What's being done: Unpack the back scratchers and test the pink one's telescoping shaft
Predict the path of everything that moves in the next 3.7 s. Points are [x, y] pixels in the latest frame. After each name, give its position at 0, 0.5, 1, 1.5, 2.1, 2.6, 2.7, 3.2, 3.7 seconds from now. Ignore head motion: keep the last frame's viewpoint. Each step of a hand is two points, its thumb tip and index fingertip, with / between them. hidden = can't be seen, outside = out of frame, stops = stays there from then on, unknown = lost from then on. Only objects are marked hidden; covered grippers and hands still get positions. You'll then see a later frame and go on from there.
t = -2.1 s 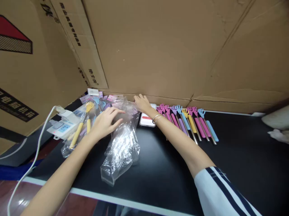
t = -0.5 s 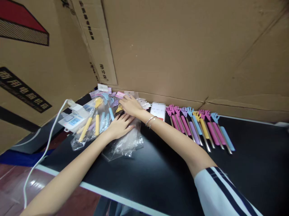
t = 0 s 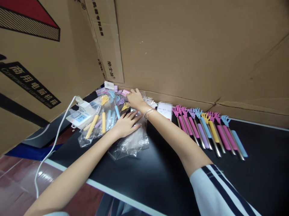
small pink paper tag: hidden [133, 97] [131, 91] [156, 104] [150, 108] stops
left hand: [140, 125]/[141, 115] [141, 125]/[142, 116] [141, 125]/[142, 115] [141, 125]/[140, 115] [141, 123]/[140, 115] [123, 115]/[116, 102] [122, 114]/[111, 100] [114, 105]/[109, 109] unknown
right hand: [129, 101]/[128, 98] [133, 94]/[131, 93] [130, 90]/[130, 90] [159, 102]/[157, 101] [150, 107]/[151, 106] [162, 139]/[158, 137] [170, 153]/[166, 150] [225, 187]/[225, 192] [217, 157]/[207, 152]

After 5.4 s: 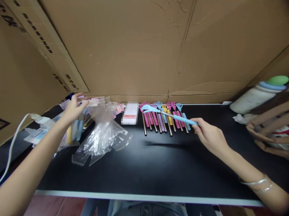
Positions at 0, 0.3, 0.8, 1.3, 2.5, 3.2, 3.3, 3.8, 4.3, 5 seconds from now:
blue back scratcher (claw and metal shaft): [163, 113] [147, 125] [131, 167] [119, 137] [195, 112] [190, 117] [189, 117] [187, 118] stops
blue handle grip: [186, 121] [168, 128] [170, 174] [239, 135] [195, 119] [194, 116] [193, 116] [191, 119] stops
clear plastic sleeve: [106, 122] [108, 119] [108, 119] [108, 119] [108, 119] [108, 119] [108, 119] [108, 119] [109, 115] [180, 149]
left hand: [93, 101]/[87, 94] [141, 127]/[145, 118] [151, 170]/[144, 175] [109, 140]/[112, 138] [157, 107]/[162, 104] [124, 113]/[127, 110] [119, 114]/[123, 110] [91, 120]/[91, 113] [89, 116]/[91, 114] [135, 130]/[127, 130]
right hand: [193, 125]/[190, 123] [179, 131]/[176, 129] [184, 177]/[183, 172] [246, 147]/[242, 144] [203, 123]/[202, 121] [195, 120]/[196, 117] [194, 120]/[195, 117] [192, 116]/[193, 114] [199, 114]/[199, 113] [166, 128]/[158, 126]

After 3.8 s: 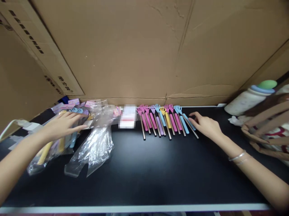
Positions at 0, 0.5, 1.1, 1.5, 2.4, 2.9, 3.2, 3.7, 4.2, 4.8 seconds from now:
clear plastic sleeve: [106, 123] [106, 120] [182, 158] [190, 169] [199, 168] [196, 168] [189, 165] [105, 135] [95, 133] [95, 135]
small pink label card: hidden hidden [132, 135] [141, 137] [125, 111] [119, 111] stops
yellow back scratcher (claw and metal shaft): [62, 122] [62, 122] [62, 122] [62, 122] [62, 122] [62, 122] [62, 122] [62, 122] [62, 122] [60, 109]
yellow handle grip: [61, 145] [61, 145] [61, 145] [61, 145] [61, 145] [61, 145] hidden hidden hidden [36, 125]
clear plastic sleeve: [63, 131] [63, 131] [63, 131] [63, 131] [63, 131] [63, 131] hidden hidden hidden [49, 118]
left hand: [86, 125]/[86, 118] [84, 121]/[86, 118] [134, 136]/[125, 136] [141, 132]/[135, 135] [122, 111]/[122, 110] [121, 107]/[120, 110] [113, 108]/[117, 108] [75, 133]/[80, 129] [76, 135]/[65, 134] [38, 116]/[37, 120]
right hand: [189, 118]/[191, 116] [196, 117]/[197, 116] [167, 133]/[158, 130] [147, 139]/[147, 137] [156, 131]/[155, 130] [156, 137]/[151, 136] [155, 131]/[151, 129] [104, 97]/[105, 94] [104, 109]/[105, 105] [141, 122]/[141, 123]

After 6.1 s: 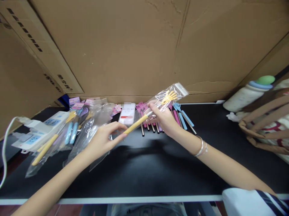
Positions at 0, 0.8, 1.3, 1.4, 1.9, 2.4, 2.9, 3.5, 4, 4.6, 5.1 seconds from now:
yellow back scratcher (claw and metal shaft): [160, 104] [116, 114] [78, 100] [66, 96] [151, 102] [197, 162] [269, 112] [191, 114] [190, 117] stops
yellow handle grip: [135, 125] [68, 145] [29, 139] [17, 137] [118, 124] [141, 164] [89, 131] [125, 103] [166, 100] [196, 111] [195, 120]
clear plastic sleeve: [158, 106] [142, 94] [95, 121] [97, 127] [95, 125] [95, 125] hidden hidden hidden hidden [67, 127]
small white label card: [181, 89] [164, 77] [91, 91] [94, 102] [73, 111] hidden hidden hidden hidden hidden [83, 108]
left hand: [126, 134]/[126, 132] [51, 153]/[67, 152] unknown
right hand: [150, 104]/[150, 105] [145, 85]/[144, 88] [90, 109]/[97, 109] [96, 107]/[101, 105] [125, 110]/[129, 114] [164, 163]/[171, 171] [252, 102]/[254, 121] [188, 113]/[185, 109] [188, 113]/[185, 111] [191, 113]/[193, 108] [192, 116]/[191, 115]

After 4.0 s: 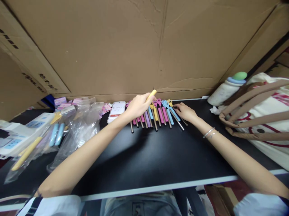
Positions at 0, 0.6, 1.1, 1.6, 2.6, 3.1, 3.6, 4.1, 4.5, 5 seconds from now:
yellow handle grip: [151, 96] [181, 105] [181, 114] stops
clear plastic sleeve: hidden hidden [52, 127] [53, 130] [92, 153] [61, 156] [62, 142] [64, 141] [61, 147] [61, 147]
small white label card: hidden hidden [69, 108] [70, 109] [100, 110] [112, 89] [109, 98] [109, 103] [108, 106] [108, 106]
yellow back scratcher (claw and metal shaft): [51, 124] [51, 124] [51, 124] [51, 124] [51, 124] [51, 124] [51, 124] [51, 124] [50, 119] [22, 104]
yellow handle grip: [27, 154] [27, 154] [27, 154] [27, 154] [27, 154] [27, 154] [27, 154] [27, 154] [26, 151] [34, 138]
clear plastic sleeve: [34, 144] [34, 144] [34, 144] [34, 144] [34, 144] [34, 144] [34, 144] [34, 144] [34, 140] [25, 111]
left hand: [154, 95]/[154, 101] [140, 93]/[142, 86] [66, 111]/[67, 107] [64, 108]/[63, 108] [96, 112]/[101, 110] [89, 114]/[93, 108] [80, 100]/[75, 91] [90, 124]/[94, 115] [62, 116]/[53, 114] [18, 102]/[20, 105]
right hand: [175, 108]/[173, 107] [177, 108]/[179, 103] [179, 111]/[179, 110] [183, 109]/[183, 108] [99, 111]/[100, 110] [114, 88]/[116, 90] [109, 98]/[106, 95] [105, 101]/[106, 103] [115, 105]/[112, 106] [116, 118]/[114, 115]

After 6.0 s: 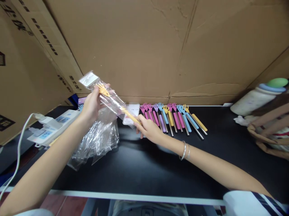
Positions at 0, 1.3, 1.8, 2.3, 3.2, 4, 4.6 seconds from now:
yellow back scratcher (claw and metal shaft): [110, 97] [161, 109] [145, 121] [124, 158] [141, 130] [203, 112] [203, 120]
yellow handle grip: [132, 118] [187, 123] [174, 130] [162, 164] [200, 121] stops
clear plastic sleeve: [111, 99] hidden [105, 120] stops
right hand: [134, 123]/[135, 125] [187, 127]/[188, 128] [175, 133]/[178, 134] [166, 165]/[175, 163] [202, 120]/[205, 123] [215, 124]/[211, 117] [215, 122]/[211, 122]

